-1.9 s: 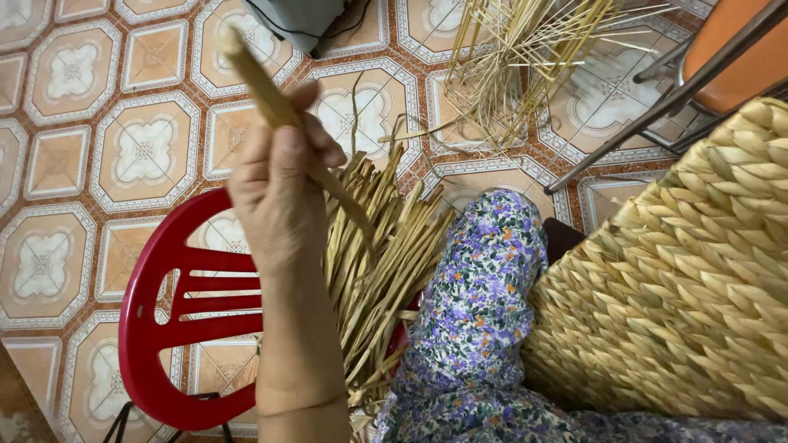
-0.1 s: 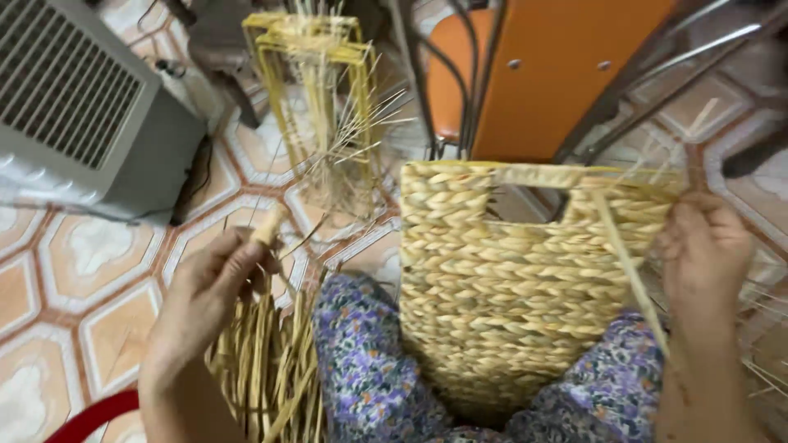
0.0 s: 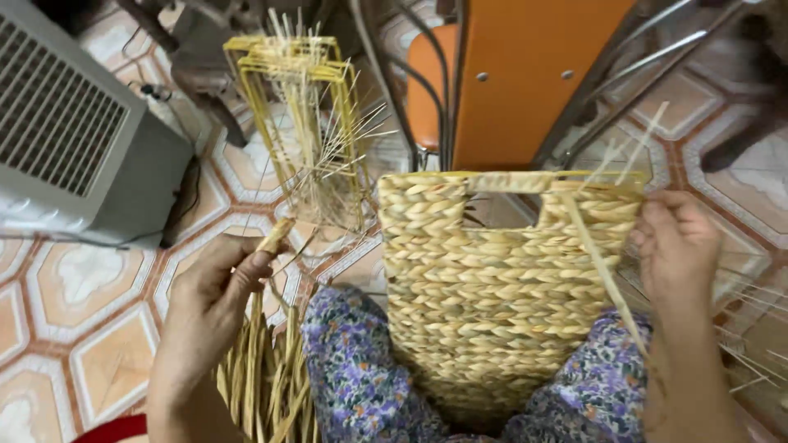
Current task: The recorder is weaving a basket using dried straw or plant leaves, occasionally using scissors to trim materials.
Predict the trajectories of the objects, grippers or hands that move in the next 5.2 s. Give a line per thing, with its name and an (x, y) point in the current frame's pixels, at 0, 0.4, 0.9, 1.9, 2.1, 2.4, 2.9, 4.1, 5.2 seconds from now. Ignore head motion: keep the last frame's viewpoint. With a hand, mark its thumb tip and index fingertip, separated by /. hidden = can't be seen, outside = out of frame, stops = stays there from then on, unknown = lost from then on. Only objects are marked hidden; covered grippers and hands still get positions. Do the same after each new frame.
long dried straw strand: (261, 265) (540, 262) (623, 189) (679, 192) (710, 207) (605, 223) (592, 240) (712, 163) (664, 240)
shorter dried straw strand: (609, 281) (609, 281) (609, 281) (599, 286) (619, 174) (630, 121) (629, 181) (637, 159) (674, 253)
left hand: (255, 256)/(273, 256) (601, 262)/(601, 248) (570, 184)/(568, 171) (556, 178)/(551, 168) (574, 191)/(569, 168) (564, 176)/(559, 174) (584, 187)/(594, 172) (590, 187)/(579, 178) (589, 188)/(584, 167)
right hand: (658, 200)/(654, 201) (630, 275)/(635, 243) unknown

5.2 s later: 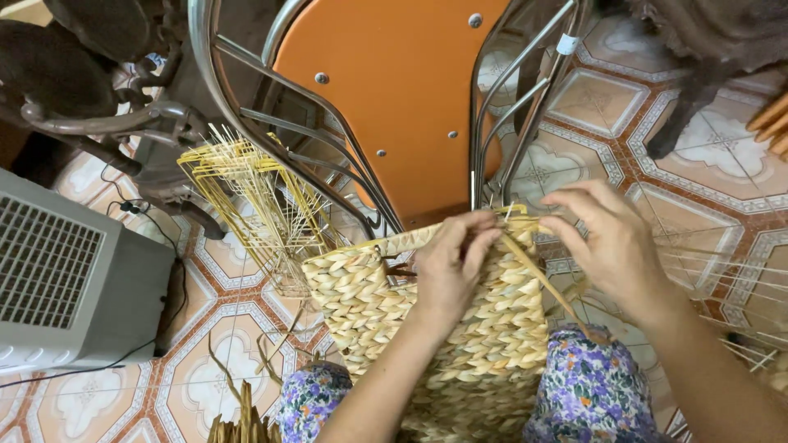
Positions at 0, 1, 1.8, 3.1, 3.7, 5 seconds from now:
long dried straw strand: (569, 261) (541, 245) (538, 260) (544, 212) (519, 213) (496, 220)
shorter dried straw strand: (544, 281) (523, 233) (535, 240) hidden (561, 239) (567, 186)
left hand: (494, 228)/(485, 212) (510, 266)/(511, 253) (512, 250)/(500, 238) (516, 213)/(519, 209) (495, 255)/(511, 214) (497, 227)/(487, 225)
right hand: (542, 228)/(546, 217) (545, 223)/(536, 211) (512, 222)/(499, 219) (546, 213)/(534, 203) (522, 216)/(513, 207) (522, 224)/(499, 213)

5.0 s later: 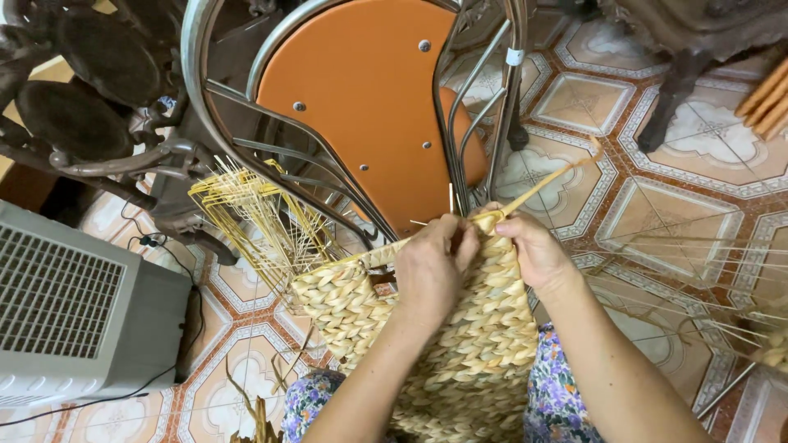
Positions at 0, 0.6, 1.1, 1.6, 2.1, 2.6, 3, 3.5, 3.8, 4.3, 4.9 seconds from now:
woven straw basket: (431, 335) (434, 330) (432, 334) (431, 334) (434, 333) (412, 294) (403, 309) (403, 329) (403, 331) (407, 327) (401, 325)
long dried straw strand: (474, 221) (487, 220) (489, 224) (486, 210) (484, 219) (467, 270) (463, 281) (451, 293) (453, 312) (465, 309) (418, 235)
shorter dried straw strand: (542, 185) (537, 174) (532, 171) (534, 170) (546, 178) (536, 199) (500, 237) (456, 187) (494, 177) (491, 194) (399, 220)
left hand: (473, 228)/(463, 227) (495, 204)/(485, 214) (501, 216)/(486, 223) (482, 205)/(470, 180) (473, 217)/(459, 208) (416, 356)/(435, 301) (416, 341)/(438, 310) (441, 235)/(439, 215) (460, 232)/(459, 219) (424, 232)/(411, 227) (413, 247)/(415, 226)
right hand: (501, 224)/(480, 215) (503, 218)/(488, 206) (501, 217)/(489, 202) (500, 217)/(490, 204) (504, 202)/(497, 198) (496, 193)/(495, 183) (477, 219)/(469, 197) (481, 214)/(477, 201) (485, 209)/(481, 201) (470, 206)/(469, 201) (454, 230)/(444, 205)

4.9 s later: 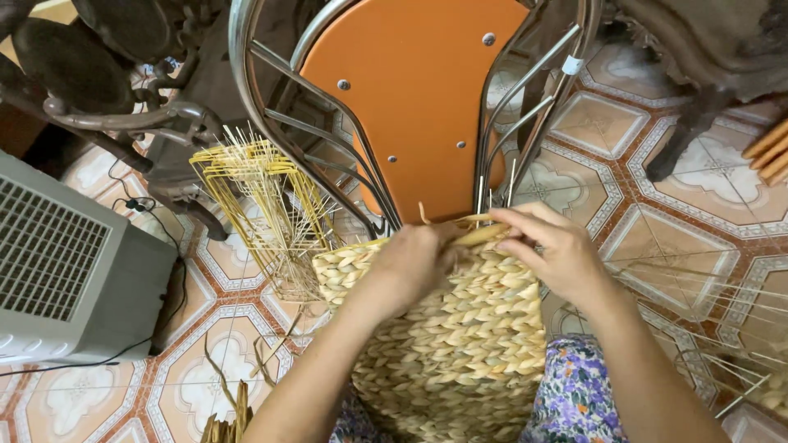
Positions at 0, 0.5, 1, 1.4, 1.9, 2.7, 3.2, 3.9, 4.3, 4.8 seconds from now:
long dried straw strand: (468, 239) (385, 282) (492, 227) (412, 179) (441, 236) (382, 283) (468, 233) (471, 257) (484, 237) (441, 221)
shorter dried straw strand: (449, 221) hidden hidden hidden hidden (491, 216) (465, 203) (461, 226) hidden hidden
left hand: (463, 250)/(464, 229) (469, 233)/(464, 230) (483, 231)/(480, 216) (479, 231)/(483, 194) (503, 231)/(499, 219) (477, 256)/(470, 239) (459, 230)/(443, 227) (462, 234)/(452, 225) (482, 264)/(480, 235) (457, 244)/(440, 232)
right hand: (506, 237)/(498, 212) (492, 222)/(493, 218) (502, 220)/(498, 210) (510, 218)/(508, 206) (515, 211)/(511, 203) (512, 215)/(511, 205) (491, 219)/(490, 209) (489, 226)/(482, 216) (504, 215)/(497, 204) (475, 228)/(473, 216)

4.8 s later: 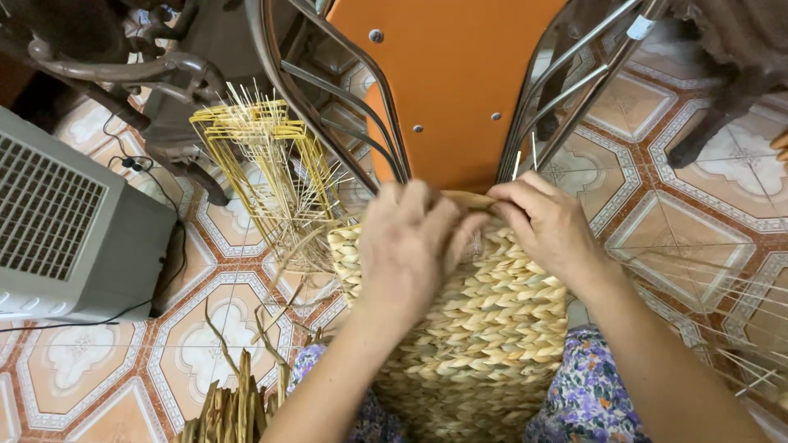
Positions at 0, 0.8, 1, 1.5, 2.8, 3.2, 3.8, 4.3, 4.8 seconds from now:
long dried straw strand: (458, 199) (413, 195) (427, 189) (469, 172) (467, 192) (517, 329) (493, 306) (495, 233) (476, 220)
left hand: (478, 225)/(460, 211) (495, 247)/(485, 237) (463, 223)/(444, 216) (500, 213)/(495, 192) (516, 244)/(508, 229) (517, 248)/(517, 231) (504, 245)/(505, 228) (504, 245)/(505, 230) (477, 228)/(481, 209)
right hand: (495, 208)/(494, 195) (503, 214)/(504, 202) (513, 223)/(501, 207) (518, 223)/(514, 212) (507, 215)/(485, 213) (503, 210)/(488, 211) (496, 212)/(486, 213) (498, 208)/(482, 206) (506, 195)/(488, 189)

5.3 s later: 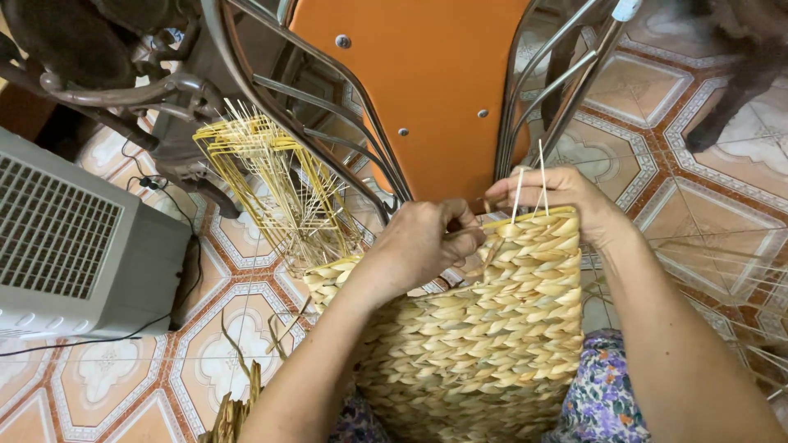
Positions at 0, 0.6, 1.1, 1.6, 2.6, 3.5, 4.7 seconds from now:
long dried straw strand: (474, 228) (468, 232) (481, 233) (482, 232) (492, 239) hidden (608, 215)
left hand: (475, 238)/(468, 232) (471, 245)/(459, 222) (485, 242)/(465, 227) (481, 243)/(468, 223) (484, 251)/(478, 233) (498, 248)/(493, 230) (484, 232)/(491, 218)
right hand: (516, 194)/(499, 196) (494, 211)/(482, 206) (489, 221)/(479, 225) (485, 220)/(475, 226) (495, 235)/(481, 238) (492, 234)/(484, 241) (539, 223)/(540, 220)

